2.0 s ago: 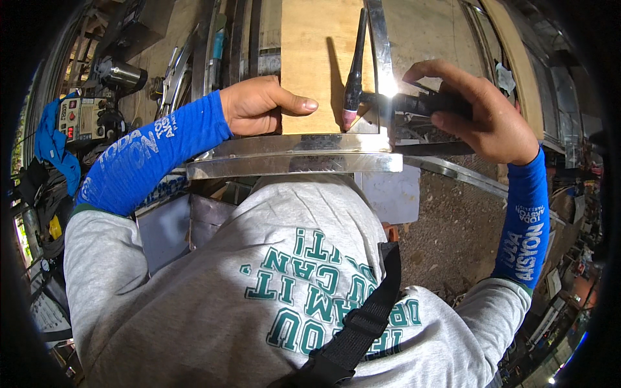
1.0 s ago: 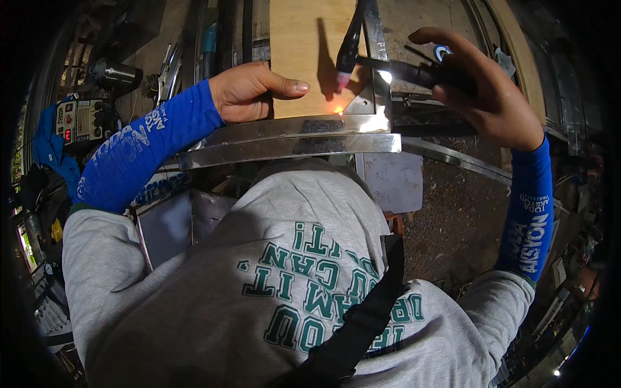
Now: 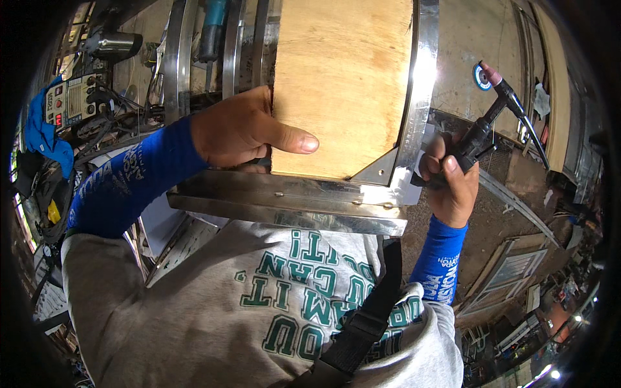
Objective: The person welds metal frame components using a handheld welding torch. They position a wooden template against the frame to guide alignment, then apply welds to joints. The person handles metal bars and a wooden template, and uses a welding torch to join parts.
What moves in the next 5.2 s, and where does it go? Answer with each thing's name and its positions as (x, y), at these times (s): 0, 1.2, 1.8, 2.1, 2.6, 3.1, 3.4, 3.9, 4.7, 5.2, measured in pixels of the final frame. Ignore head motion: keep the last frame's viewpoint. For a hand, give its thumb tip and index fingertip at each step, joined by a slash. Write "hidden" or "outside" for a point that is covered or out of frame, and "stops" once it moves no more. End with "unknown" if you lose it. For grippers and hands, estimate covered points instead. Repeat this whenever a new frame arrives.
black TIG welding torch with pink nozzle: (482, 128) (448, 115) (441, 106) (443, 107) (462, 76) (467, 86) (455, 114) (445, 124) stops
plywood template with a cut corner: (340, 78) (352, 73) (351, 75) (354, 76) (358, 75) (358, 78) (358, 81) stops
left hand: (311, 150)/(324, 118) (333, 138)/(347, 99) (334, 138)/(347, 104) (335, 140)/(350, 110) (342, 142)/(354, 108) (343, 147)/(354, 109) (344, 149)/(354, 112) (336, 146)/(349, 114) (340, 151)/(355, 116) (337, 152)/(350, 114)
right hand: (448, 159)/(453, 136) (403, 140)/(415, 131) (393, 139)/(404, 124) (401, 132)/(410, 117) (414, 91)/(417, 87) (417, 100)/(425, 102) (410, 144)/(413, 124) (398, 161)/(414, 136) (399, 161)/(415, 134) (398, 157)/(411, 132)

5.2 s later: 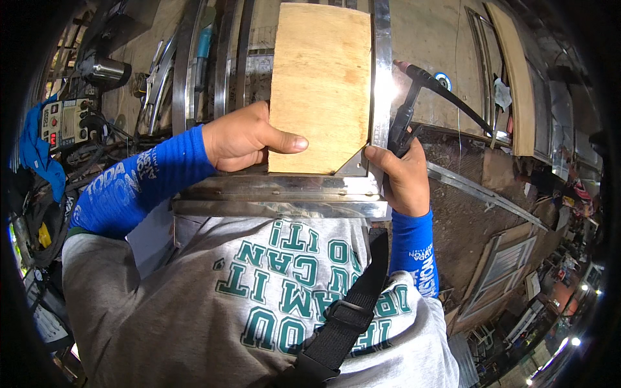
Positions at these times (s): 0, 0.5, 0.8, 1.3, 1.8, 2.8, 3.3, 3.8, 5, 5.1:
black TIG welding torch with pink nozzle: (405, 113) (414, 117) (412, 116) (411, 127) (410, 106) (444, 57) (416, 37) (417, 36) (411, 110) (411, 110)
left hand: (308, 145)/(319, 117) (310, 147)/(321, 118) (310, 143)/(322, 119) (308, 140)/(320, 116) (308, 142)/(321, 115) (312, 140)/(326, 115) (317, 135)/(327, 110) (317, 136)/(329, 108) (316, 140)/(326, 115) (316, 141)/(327, 115)
right hand: (366, 150)/(377, 128) (371, 152)/(382, 143) (369, 150)/(384, 146) (371, 167)/(385, 153) (375, 134)/(384, 135) (401, 68)/(403, 73) (376, 53)/(375, 55) (375, 55)/(377, 54) (371, 149)/(379, 127) (372, 149)/(379, 127)

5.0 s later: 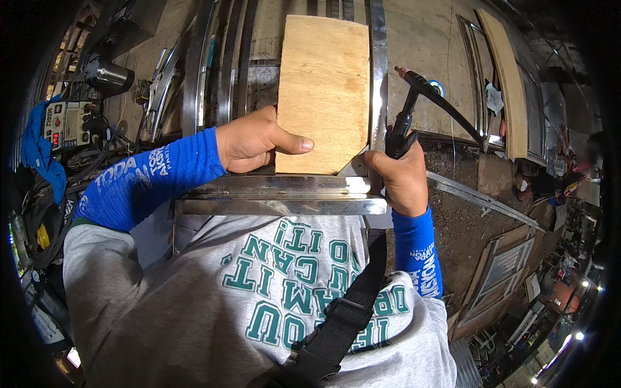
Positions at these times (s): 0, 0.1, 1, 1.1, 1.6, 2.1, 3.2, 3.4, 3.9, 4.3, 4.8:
black TIG welding torch with pink nozzle: (405, 117) (405, 118) (477, 78) (417, 82) (396, 55) (393, 66) (381, 74) (386, 68) (398, 55) (457, 35) (418, 76)
plywood template with a cut corner: (323, 93) (324, 93) (340, 84) (327, 78) (329, 70) (327, 66) (324, 72) (326, 70) (333, 67) (335, 65) (270, 27)
left hand: (315, 146)/(324, 123) (315, 147)/(325, 123) (322, 135)/(333, 120) (317, 128)/(329, 112) (326, 114)/(336, 99) (323, 107)/(332, 97) (321, 112)/(331, 101) (328, 112)/(337, 107) (330, 107)/(339, 92) (327, 100)/(334, 90) (272, 50)/(270, 41)
right hand: (367, 155)/(374, 134) (368, 155)/(374, 134) (505, 113)/(506, 56) (471, 82)/(429, 34) (431, 43)/(388, 25) (427, 63)/(395, 44) (410, 90)/(379, 58) (419, 87)/(388, 59) (441, 51)/(410, 31) (482, 55)/(477, 29) (416, 78)/(411, 82)

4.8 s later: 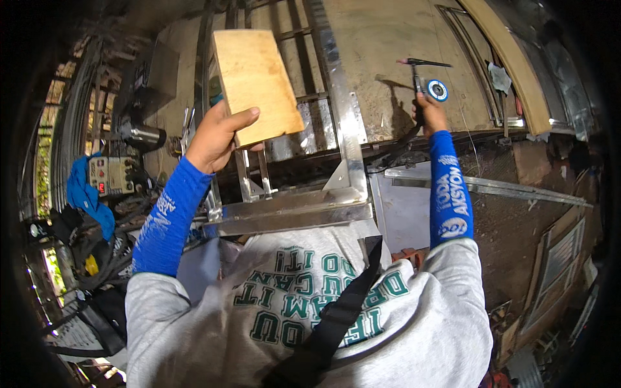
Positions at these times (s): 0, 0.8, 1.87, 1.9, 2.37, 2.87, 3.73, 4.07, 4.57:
black TIG welding torch with pink nozzle: (418, 89) (436, 194) (469, 151) (468, 149) (462, 166) (453, 186) (317, 63) (320, 114) (318, 112)
plywood template with a cut corner: (257, 85) (290, 73) (277, 88) stops
thin metal filler rod: (470, 136) (470, 136) (460, 151) (459, 156) (427, 199) (369, 282) (276, 259) (270, 271) (248, 258)
left hand: (257, 110)/(258, 99) (284, 73)/(280, 76) (373, 279)/(377, 245) (377, 277)/(380, 244) (415, 226)/(412, 201) (402, 251)/(405, 244) (297, 229)/(300, 216) (294, 223)/(298, 209) (292, 214)/(293, 206)
right hand: (416, 93)/(414, 98) (422, 198)/(422, 203) (456, 161)/(459, 155) (454, 162)/(457, 155) (436, 184)/(446, 177) (429, 213)/(434, 205) (365, 58)/(324, 35) (355, 97)/(311, 89) (354, 93)/(309, 88)

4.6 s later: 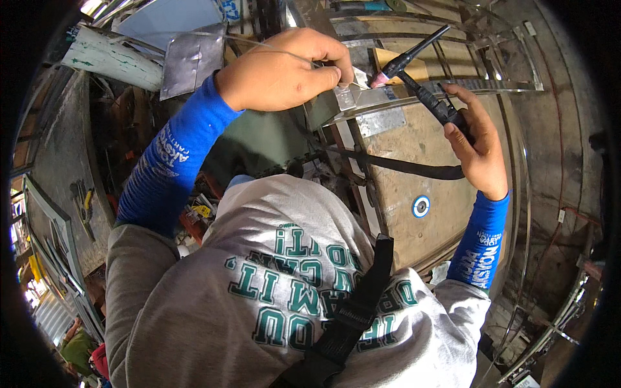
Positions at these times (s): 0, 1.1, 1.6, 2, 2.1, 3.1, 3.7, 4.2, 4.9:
black TIG welding torch with pink nozzle: (427, 97) (441, 105) (432, 95) (433, 93) (443, 97) (430, 92) (455, 111) (432, 112) (426, 93)
thin metal filler rod: (254, 43) hidden hidden hidden hidden (266, 48) (314, 51) (295, 46) (278, 42)
left hand: (338, 74)/(340, 77) (328, 56)/(336, 63) (331, 55)/(340, 62) (333, 53)/(341, 62) (331, 52)/(341, 60) (332, 70)/(339, 64) (338, 98)/(342, 79) (334, 107)/(350, 87) (341, 72)/(343, 69)
right hand: (448, 128)/(449, 90) (449, 121)/(445, 79) (446, 116)/(444, 76) (448, 115)/(445, 74) (448, 113)/(445, 72) (447, 119)/(451, 83) (459, 129)/(468, 108) (447, 130)/(449, 102) (442, 116)/(444, 81)

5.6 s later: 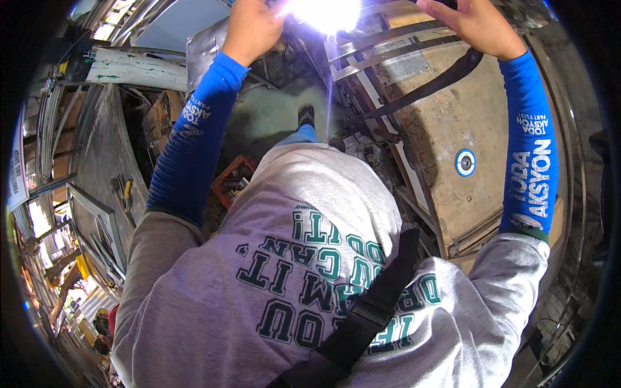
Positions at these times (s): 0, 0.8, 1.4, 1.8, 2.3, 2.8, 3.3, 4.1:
black TIG welding torch with pink nozzle: outside outside (414, 12) (413, 14) outside outside (484, 19) (477, 133)
thin metal filler rod: outside outside (236, 35) (237, 40) (250, 5) outside outside outside
left hand: outside (295, 0)/outside (304, 16)/(305, 13) (305, 17)/(304, 14) (297, 7)/(300, 6) (294, 0)/outside outside outside
right hand: (423, 6)/outside (429, 6)/outside (441, 31)/outside (440, 32)/(431, 1) (432, 17)/outside (423, 10)/outside (488, 46)/(503, 35) (475, 135)/(472, 137)

